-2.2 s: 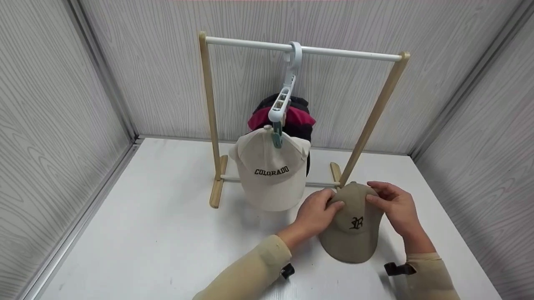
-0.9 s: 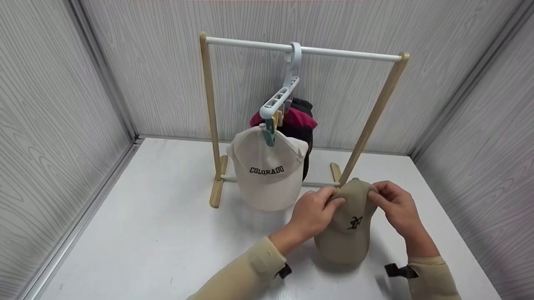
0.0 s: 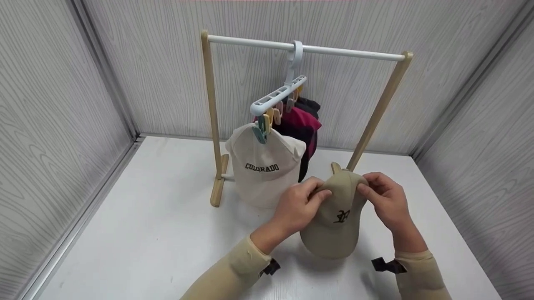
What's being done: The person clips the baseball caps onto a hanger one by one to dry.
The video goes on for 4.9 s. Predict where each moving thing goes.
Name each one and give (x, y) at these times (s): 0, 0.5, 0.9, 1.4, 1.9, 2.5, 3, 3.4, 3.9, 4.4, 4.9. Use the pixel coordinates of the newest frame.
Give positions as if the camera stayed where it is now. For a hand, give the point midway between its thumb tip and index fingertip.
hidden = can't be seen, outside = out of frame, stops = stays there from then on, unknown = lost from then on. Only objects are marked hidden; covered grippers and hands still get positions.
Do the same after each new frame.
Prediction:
khaki baseball cap with black letter: (335, 214) (325, 211) (318, 210) (308, 210) (296, 208) (283, 204) (273, 201) (265, 199) (260, 198) stops
left hand: (325, 188) (312, 183) (304, 182) (294, 181) (282, 178) (266, 172) (254, 169) (246, 165) (238, 162) (239, 155) (240, 150)
right hand: (354, 180) (343, 174) (337, 173) (328, 173) (317, 171) (302, 166) (290, 164) (281, 160) (273, 158) (263, 156) (259, 152)

